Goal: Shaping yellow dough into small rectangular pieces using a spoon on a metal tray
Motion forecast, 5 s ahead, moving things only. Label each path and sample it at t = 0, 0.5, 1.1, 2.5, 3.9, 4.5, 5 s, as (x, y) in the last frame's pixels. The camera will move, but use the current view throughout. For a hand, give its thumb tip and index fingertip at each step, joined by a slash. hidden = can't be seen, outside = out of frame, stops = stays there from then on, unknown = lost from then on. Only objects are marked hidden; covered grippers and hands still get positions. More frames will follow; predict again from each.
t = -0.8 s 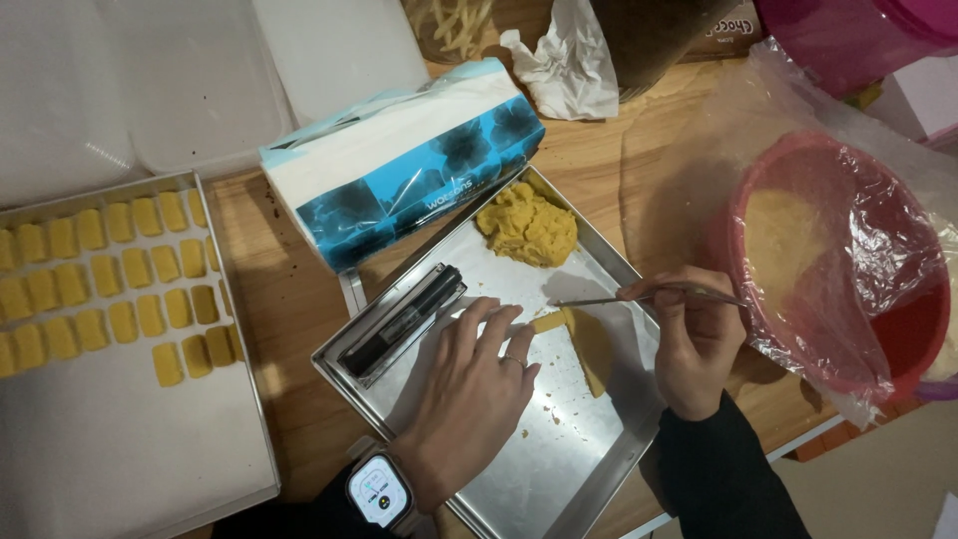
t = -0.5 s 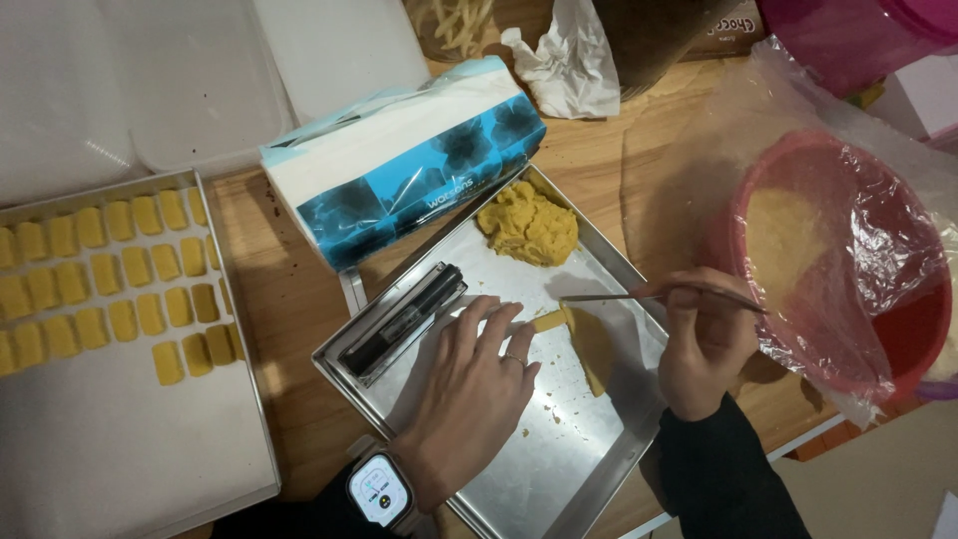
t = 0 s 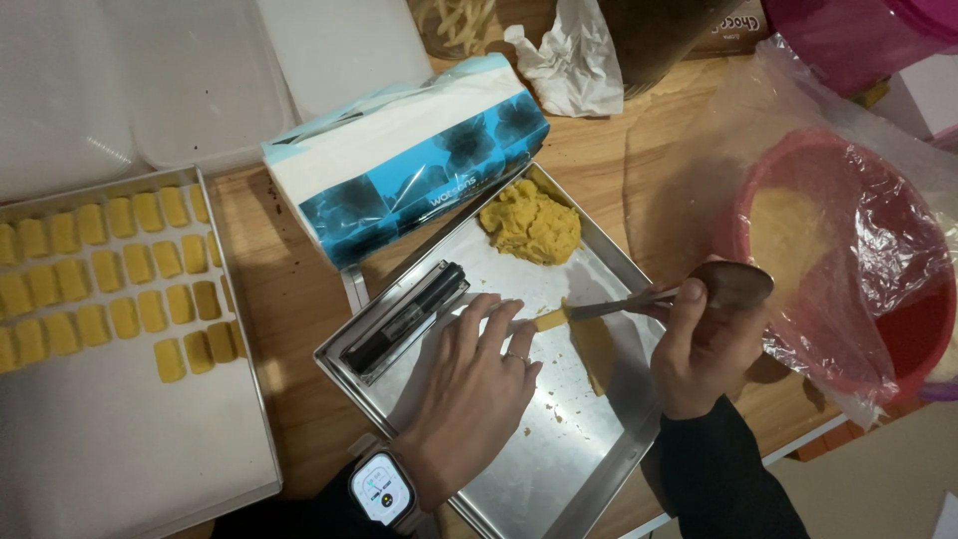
metal spoon: (669, 298) (671, 297) (668, 299) (665, 287) (653, 275) stops
right hand: (693, 286)/(711, 271) (702, 287)/(726, 286) (689, 290)/(720, 298) (649, 279)/(668, 289) (641, 274)/(657, 273) (632, 279)/(694, 236) (651, 267)/(664, 261)

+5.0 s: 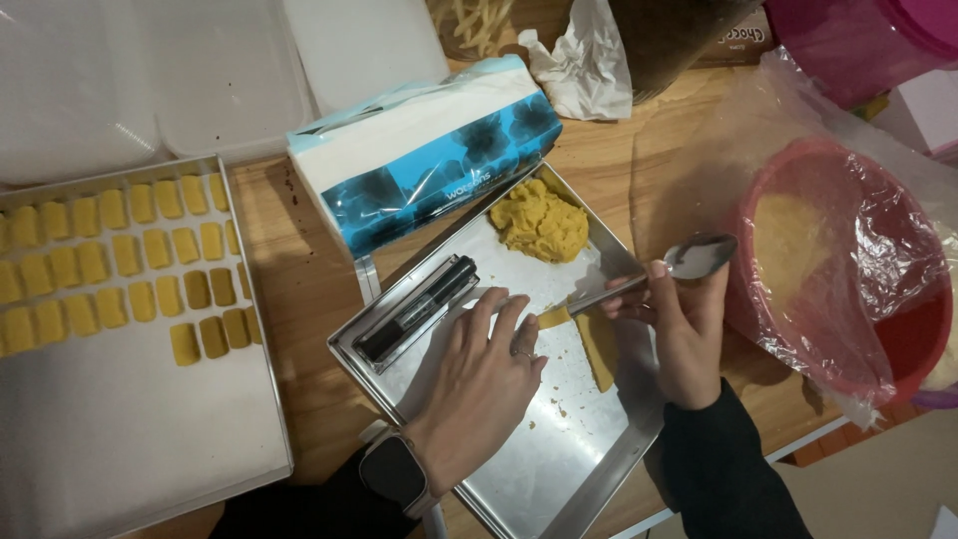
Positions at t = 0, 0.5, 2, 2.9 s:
metal spoon: (654, 274) (651, 277) (628, 293) (622, 295)
small rectangular yellow dough piece: (552, 317) (552, 317) (547, 343) (543, 349)
left hand: (542, 366)/(528, 326) (544, 365)/(528, 324) (555, 357)/(538, 335) (562, 358)/(546, 328)
right hand: (658, 265)/(671, 260) (650, 267)/(665, 267) (629, 288)/(645, 275) (630, 288)/(631, 277)

